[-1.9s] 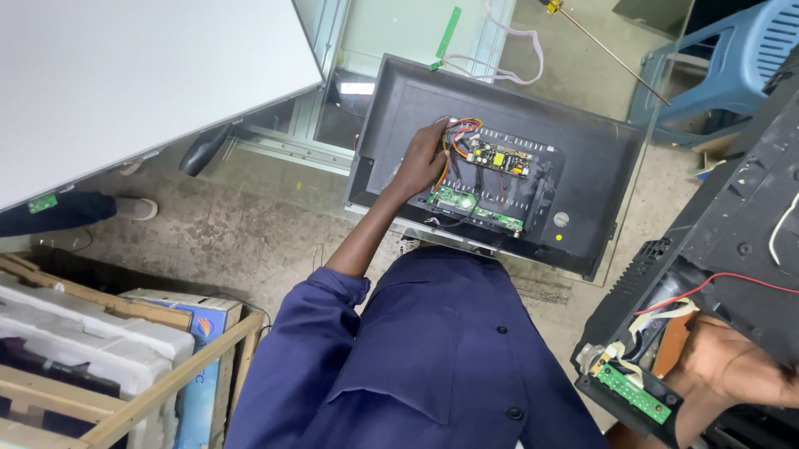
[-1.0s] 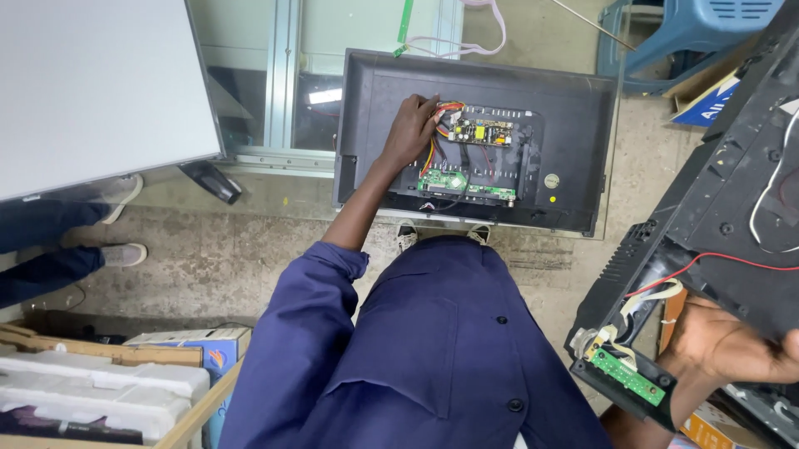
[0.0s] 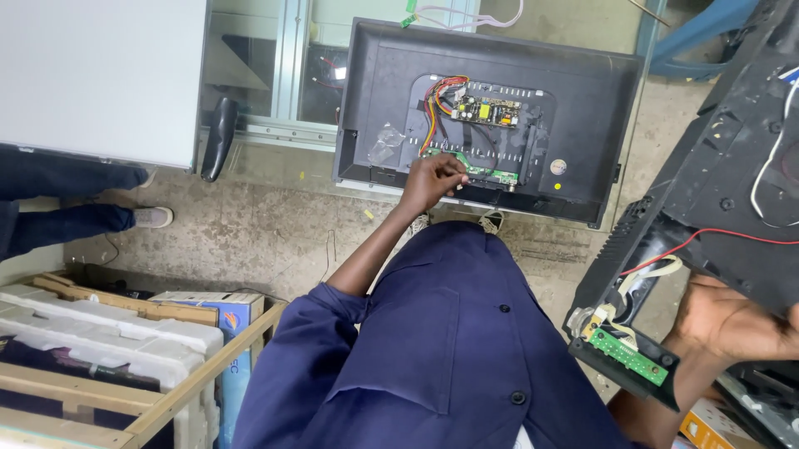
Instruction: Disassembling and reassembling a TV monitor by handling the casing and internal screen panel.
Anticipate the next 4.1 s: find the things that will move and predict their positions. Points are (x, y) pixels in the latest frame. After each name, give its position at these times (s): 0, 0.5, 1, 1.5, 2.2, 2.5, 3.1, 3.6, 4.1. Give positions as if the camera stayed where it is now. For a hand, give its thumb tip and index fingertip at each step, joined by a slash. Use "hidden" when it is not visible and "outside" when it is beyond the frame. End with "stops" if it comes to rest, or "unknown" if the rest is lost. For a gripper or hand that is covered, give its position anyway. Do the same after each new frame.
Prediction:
black plastic TV back cover: (730, 200) (707, 201) (716, 169) (612, 86) (552, 127) (560, 135) (589, 108) (589, 31) (576, 32)
left hand: (468, 178)/(465, 175) (550, 211)/(567, 155) (567, 175)/(560, 153) (492, 151)/(460, 163) (459, 163)/(466, 155) (441, 163)/(478, 162) (458, 199)/(451, 146) (458, 166)/(440, 109) (440, 169)/(427, 111)
right hand: outside/(789, 265) (786, 276)/outside (795, 307)/outside (692, 194)/(720, 160) (616, 239)/(645, 205) (645, 257)/(682, 224) (700, 242)/(732, 180) (790, 119)/outside (487, 150)/(477, 143)

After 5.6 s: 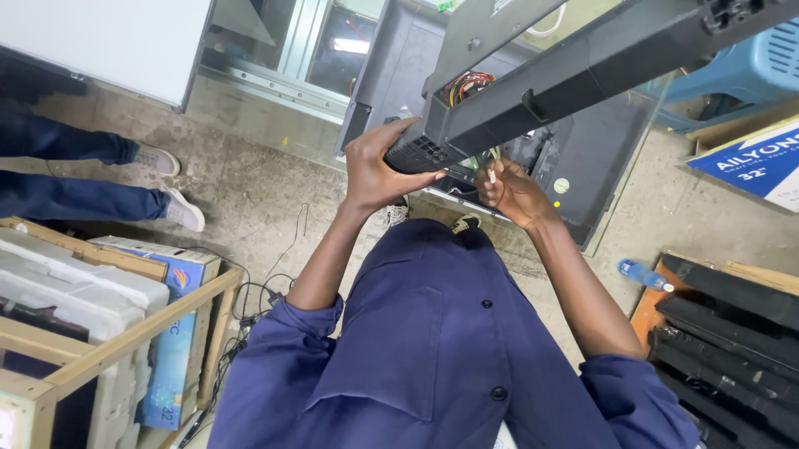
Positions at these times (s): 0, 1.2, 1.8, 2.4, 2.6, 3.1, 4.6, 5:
black plastic TV back cover: (537, 56) (499, 24) (488, 15) (487, 13) (488, 10) stops
left hand: (439, 168)/(422, 115) (390, 126)/(379, 73) (384, 124)/(376, 69) (384, 121)/(376, 66) (385, 120)/(376, 65) (385, 122)/(376, 64) (392, 125)/(378, 69) (394, 128)/(380, 73)
right hand: (494, 163)/(490, 170) (479, 158)/(480, 156) (476, 184)/(478, 178) (468, 176)/(475, 169) (468, 175)/(475, 168) (481, 199)/(489, 191) (440, 157)/(453, 152) (426, 149)/(441, 144)

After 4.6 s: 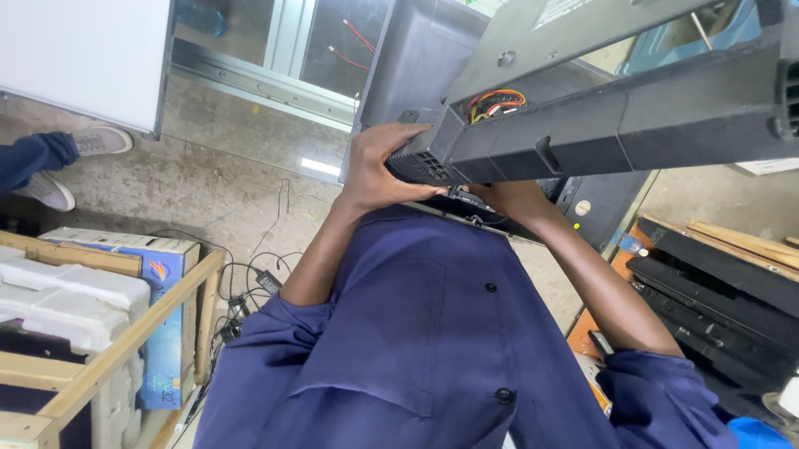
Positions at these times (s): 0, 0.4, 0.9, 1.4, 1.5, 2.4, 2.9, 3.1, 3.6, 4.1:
black plastic TV back cover: (577, 69) (577, 68) (581, 75) (584, 70) (589, 78) (624, 138) (618, 141) (622, 146) (624, 148) (629, 150)
left hand: (444, 193)/(429, 130) (444, 194)/(431, 133) (447, 198)/(432, 136) (451, 199)/(437, 136) (451, 200)/(438, 137) (483, 231)/(482, 180) (494, 234)/(490, 188) (499, 239)/(494, 191) (493, 242)/(485, 194) (494, 245)/(485, 196)
right hand: (469, 185)/(481, 176) (458, 182)/(471, 172) (467, 182)/(477, 178) (464, 192)/(471, 188) (468, 194)/(475, 189) (577, 179)/(575, 177) (554, 217)/(541, 221) (557, 225)/(545, 224) (541, 214)/(543, 214) (538, 215)/(545, 220)

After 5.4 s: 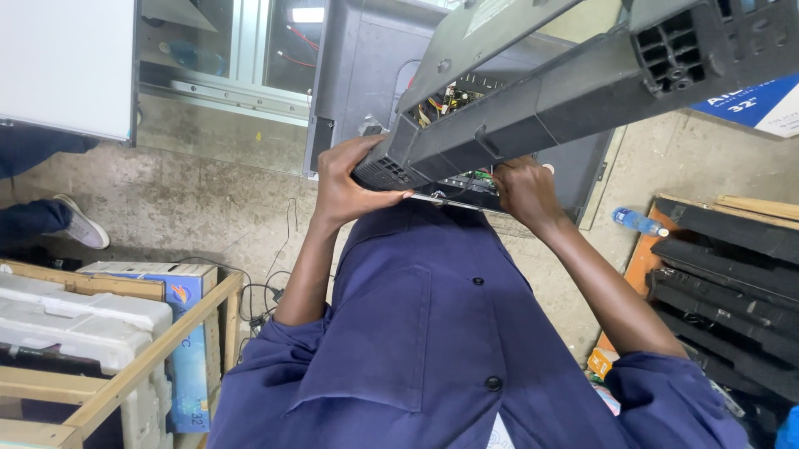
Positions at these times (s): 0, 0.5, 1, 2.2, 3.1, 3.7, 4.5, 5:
black plastic TV back cover: (514, 69) (506, 64) (495, 75) (466, 147) (498, 89) (490, 65) (490, 71) (488, 71)
left hand: (411, 190)/(393, 139) (403, 179)/(385, 130) (387, 180)/(376, 129) (369, 205)/(381, 171) (403, 185)/(388, 142) (401, 174)/(380, 133) (406, 180)/(383, 138) (404, 180)/(384, 138)
right hand: (496, 179)/(500, 184) (494, 181)/(500, 185) (575, 145)/(577, 134) (541, 226)/(543, 234) (504, 194)/(507, 180) (463, 171)/(468, 172) (454, 158)/(473, 180) (458, 155)/(474, 173)

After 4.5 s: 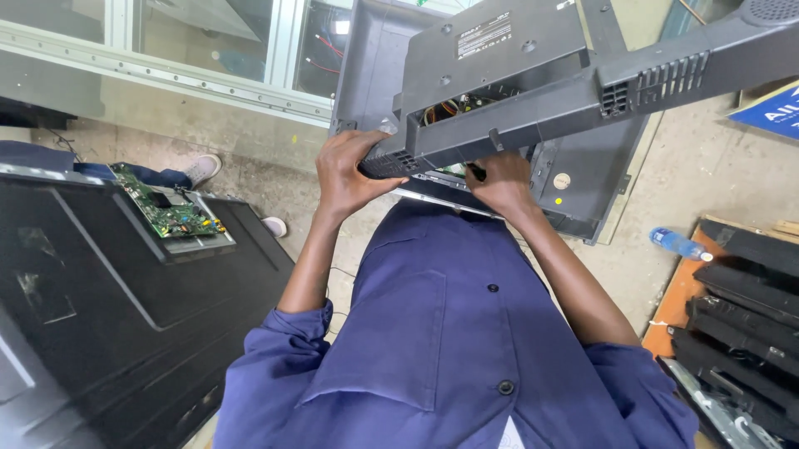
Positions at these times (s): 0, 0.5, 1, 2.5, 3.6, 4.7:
black plastic TV back cover: (497, 75) (494, 75) (499, 91) (502, 103) (536, 79) (492, 90)
left hand: (412, 178)/(392, 137) (410, 179)/(392, 137) (405, 182)/(394, 142) (404, 184)/(394, 145) (426, 169)/(417, 123) (395, 168)/(388, 128)
right hand: (469, 162)/(487, 184) (474, 159)/(489, 178) (570, 189)/(568, 194) (638, 212)/(641, 201) (512, 160)/(502, 164) (516, 179)/(519, 174)

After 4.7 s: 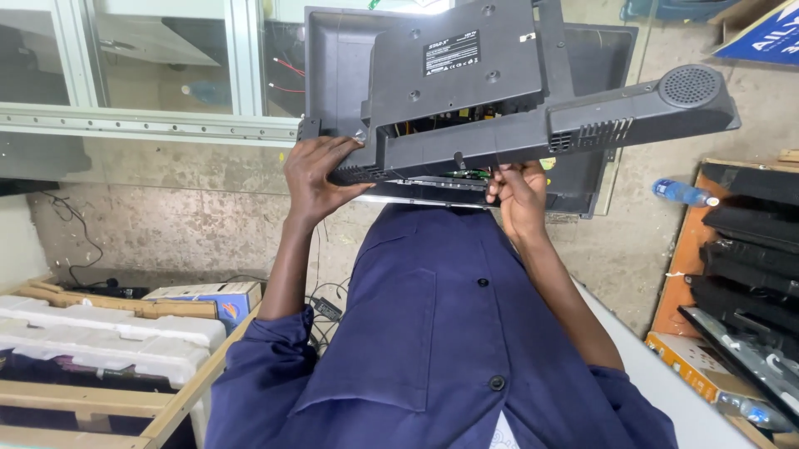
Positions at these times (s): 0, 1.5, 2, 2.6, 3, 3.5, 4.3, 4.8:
black plastic TV back cover: (459, 87) (478, 123) (478, 148) (474, 153) stops
left hand: (377, 182)/(362, 145) (389, 193)/(386, 163) (386, 202)/(388, 184) (376, 205)/(389, 183) (379, 206)/(389, 187) (381, 208)/(389, 189) (375, 209)/(387, 185) (377, 211)/(386, 175)
right hand: (502, 168)/(504, 163) (516, 199)/(513, 204) (524, 229)/(529, 227) (548, 230)/(544, 234) (586, 230)/(620, 215) (560, 229)/(565, 193) (557, 227)/(564, 198) (557, 221)/(562, 192)

